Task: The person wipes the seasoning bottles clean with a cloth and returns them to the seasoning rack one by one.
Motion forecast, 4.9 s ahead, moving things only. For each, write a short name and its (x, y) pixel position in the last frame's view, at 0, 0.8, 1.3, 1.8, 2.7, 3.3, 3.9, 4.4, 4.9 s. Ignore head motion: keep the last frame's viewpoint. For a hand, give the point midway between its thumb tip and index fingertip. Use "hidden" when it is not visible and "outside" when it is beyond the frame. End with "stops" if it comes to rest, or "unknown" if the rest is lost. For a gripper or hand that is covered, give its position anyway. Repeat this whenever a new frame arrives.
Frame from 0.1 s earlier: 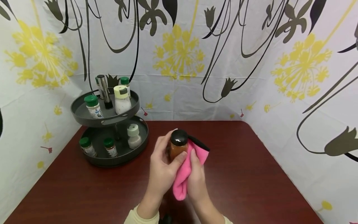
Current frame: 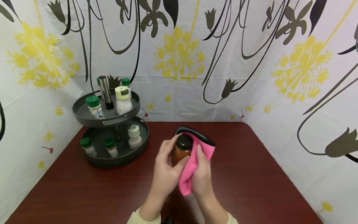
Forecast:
brown spice jar with black lid: (182, 149) (174, 146) (171, 146) (178, 148) (172, 137) (162, 119) hidden hidden hidden
pink cloth with black trim: (194, 159) (184, 169) (186, 168) (191, 168) (191, 165) (198, 164) (197, 167) (195, 169) (193, 168)
left hand: (189, 145) (183, 141) (181, 144) (186, 146) (178, 134) (165, 117) (149, 115) (148, 120) (155, 117)
right hand: (196, 142) (190, 143) (195, 146) (198, 148) (206, 150) (215, 153) (213, 154) (211, 155) (209, 154)

